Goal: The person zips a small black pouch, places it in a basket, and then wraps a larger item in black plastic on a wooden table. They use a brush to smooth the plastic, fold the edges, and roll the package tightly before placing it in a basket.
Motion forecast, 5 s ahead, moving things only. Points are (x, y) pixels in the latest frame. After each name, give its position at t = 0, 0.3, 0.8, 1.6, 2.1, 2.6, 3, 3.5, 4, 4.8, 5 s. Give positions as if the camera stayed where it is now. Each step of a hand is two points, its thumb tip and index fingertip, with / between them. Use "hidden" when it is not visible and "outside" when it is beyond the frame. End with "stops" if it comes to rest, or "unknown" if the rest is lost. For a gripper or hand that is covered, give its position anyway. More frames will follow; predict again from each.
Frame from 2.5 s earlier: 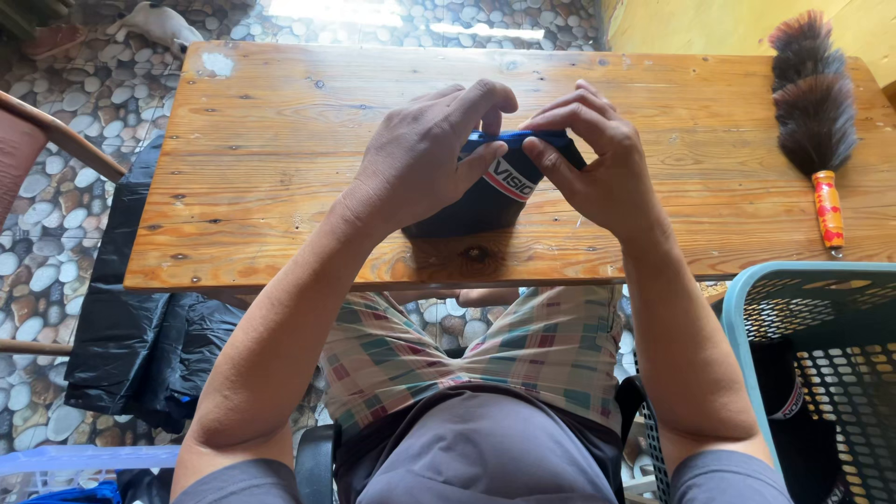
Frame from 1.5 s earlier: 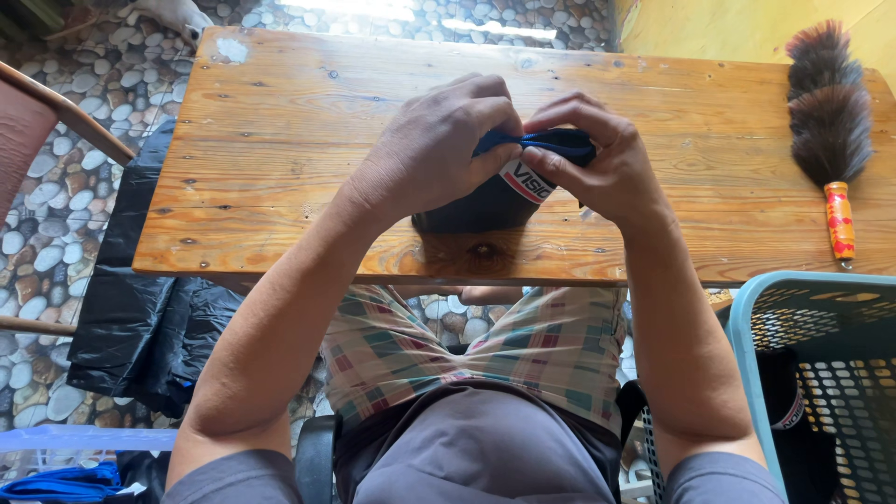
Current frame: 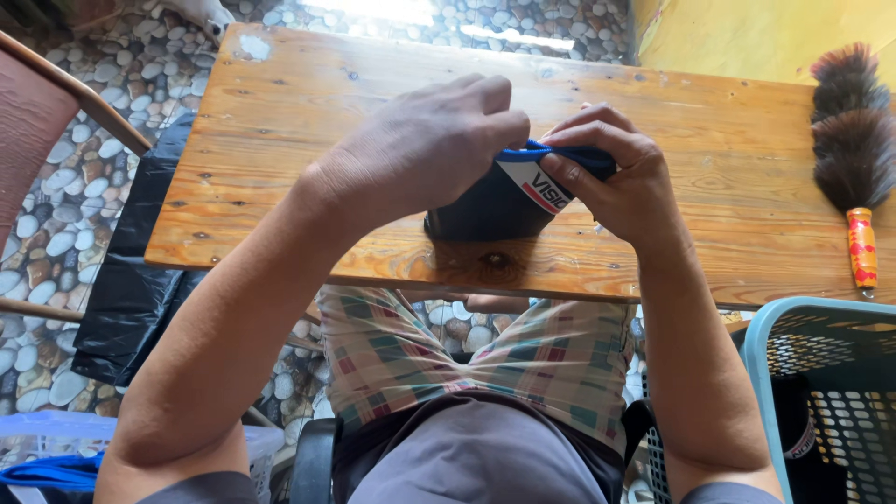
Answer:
left hand: (500, 148)/(498, 145) (509, 180)/(502, 142) (475, 146)/(494, 137) (469, 147)/(495, 136) (500, 154)/(505, 138) (464, 148)/(483, 149) (476, 151)/(490, 149) (479, 126)/(506, 131) (536, 138)/(554, 141) (546, 131)/(562, 136) (558, 131)/(572, 139)
right hand: (547, 161)/(545, 148) (546, 159)/(546, 145) (548, 160)/(545, 147) (544, 160)/(541, 144) (544, 160)/(541, 144) (542, 161)/(543, 145) (542, 160)/(540, 144) (541, 154)/(544, 138) (540, 163)/(555, 142) (556, 179)/(571, 150) (572, 171)/(577, 153)

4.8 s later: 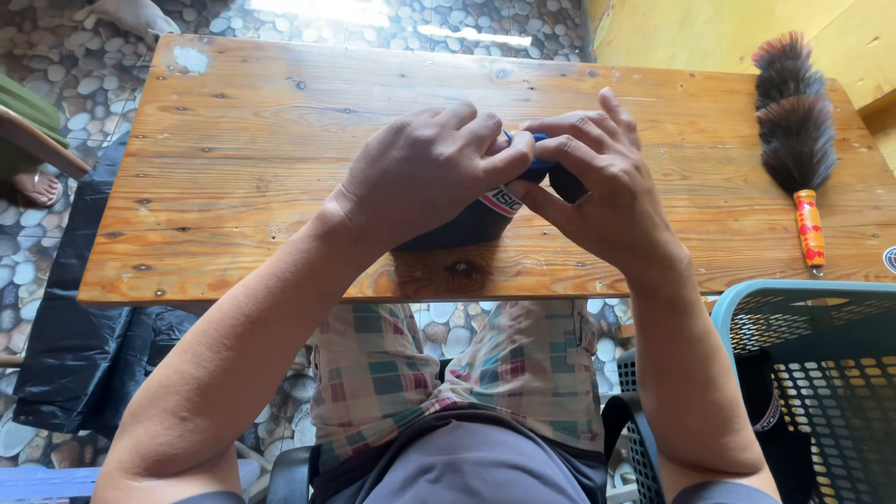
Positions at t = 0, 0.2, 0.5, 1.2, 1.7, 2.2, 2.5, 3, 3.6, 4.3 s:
small black zip pouch with VISION label: (476, 210) (475, 214) (474, 216) (526, 144) (521, 158) (537, 146) (533, 146) (536, 131) (544, 125) (503, 147)
feather duster with orange handle: (797, 147) (797, 147) (797, 147) (797, 147) (797, 147) (793, 127) (770, 123) (541, 185) (636, 78) (533, 169)
left hand: (494, 138)/(511, 144) (506, 139)/(521, 146) (504, 137)/(533, 140) (504, 182)/(494, 124) (515, 157)/(489, 107) (500, 133)/(457, 102) (498, 138)/(470, 128) (491, 163)/(497, 131) (512, 133)/(472, 87) (444, 162)/(474, 164)
right hand: (509, 186)/(522, 156) (524, 177)/(528, 159) (520, 175)/(555, 115) (593, 143)/(603, 143) (530, 145)/(538, 110) (762, 171)/(828, 151) (770, 174)/(778, 183) (648, 262)/(626, 219) (598, 133)/(621, 125) (635, 260)/(616, 215)

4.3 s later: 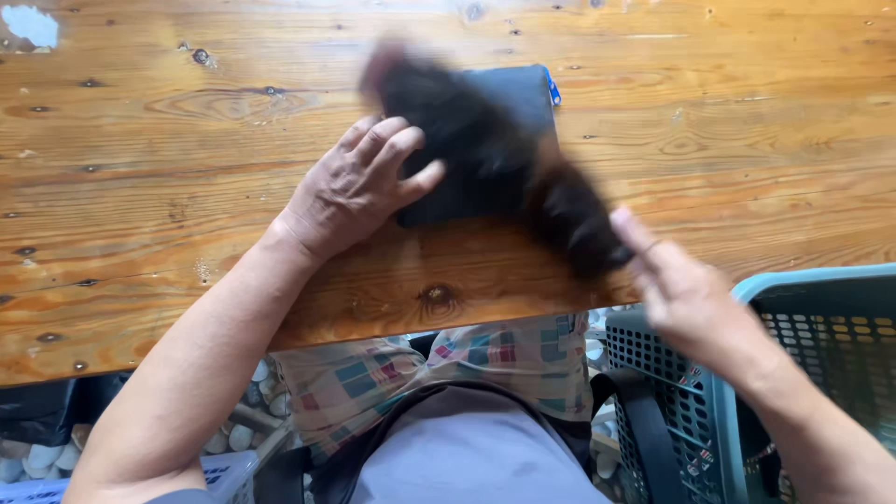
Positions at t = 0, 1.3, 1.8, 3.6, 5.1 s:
small black zip pouch with VISION label: (479, 143) (431, 86) (425, 67) outside (806, 420)
feather duster with orange handle: (518, 175) (585, 124) (562, 206) hidden hidden
left hand: (403, 166)/(442, 169) (373, 41)/(376, 54) (330, 18)/(383, 18) (889, 334)/(847, 345) (531, 277)/(503, 258)
right hand: (638, 274)/(619, 217) (604, 265)/(594, 203) (619, 254)/(598, 220) unknown

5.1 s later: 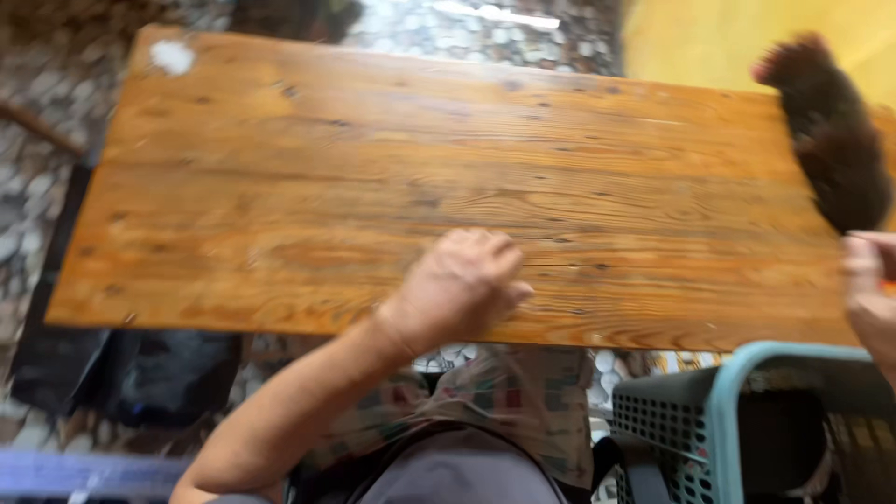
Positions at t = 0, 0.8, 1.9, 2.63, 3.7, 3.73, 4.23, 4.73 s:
large folded black plastic cover: (56, 364) (56, 364) (56, 364) outside hidden outside (452, 126) (507, 113)
left hand: (533, 289)/(510, 269) (280, 210)/(257, 184) (91, 325)/(139, 326) (37, 312)/(55, 322) unknown

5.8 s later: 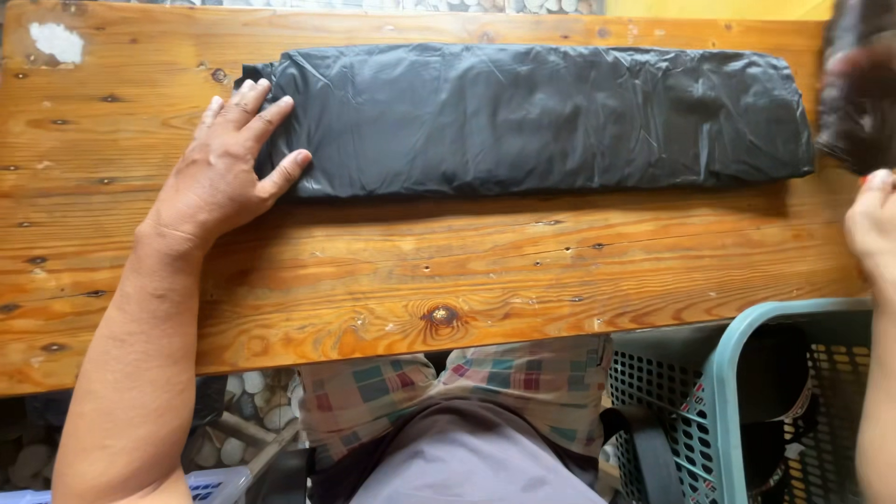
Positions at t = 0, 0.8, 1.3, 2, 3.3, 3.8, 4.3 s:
feather duster with orange handle: (860, 105) (480, 189) (704, 179) (850, 117) (836, 52) stops
large folded black plastic cover: (532, 120) (482, 138) (482, 147) (489, 148) (486, 173) (481, 166) (488, 216)
left hand: (303, 162)/(288, 102) (235, 163)/(199, 107) (276, 186)/(230, 115) (280, 172)/(231, 98) (347, 163)/(313, 107) (329, 144)/(313, 102) (354, 328)/(329, 241)
right hand: (879, 169)/(860, 144) (540, 312)/(538, 256) (743, 285)/(744, 248) (846, 189)/(867, 185) (653, 142)/(662, 97) (721, 151)/(742, 131) (689, 303)/(688, 234)

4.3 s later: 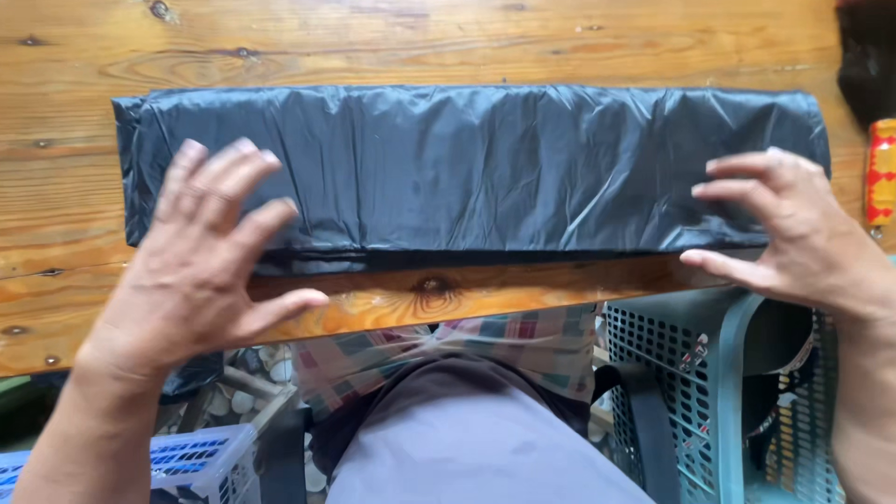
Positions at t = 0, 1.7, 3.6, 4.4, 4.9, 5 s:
feather duster with orange handle: (871, 84) (871, 84) (415, 149) (767, 158) outside outside
large folded black plastic cover: (473, 175) (468, 97) (466, 114) (459, 123) (470, 131) (472, 131)
left hand: (327, 304)/(291, 208) (255, 10)/outside (251, 184)/(188, 78) (255, 189)/(199, 81) (422, 164)/(422, 161) (419, 125)/(426, 124)
right hand: (694, 267)/(699, 191) (601, 49)/outside (536, 286)/(530, 236) (737, 249)/(744, 266) (827, 275)/(826, 288) (851, 277)/(848, 271)

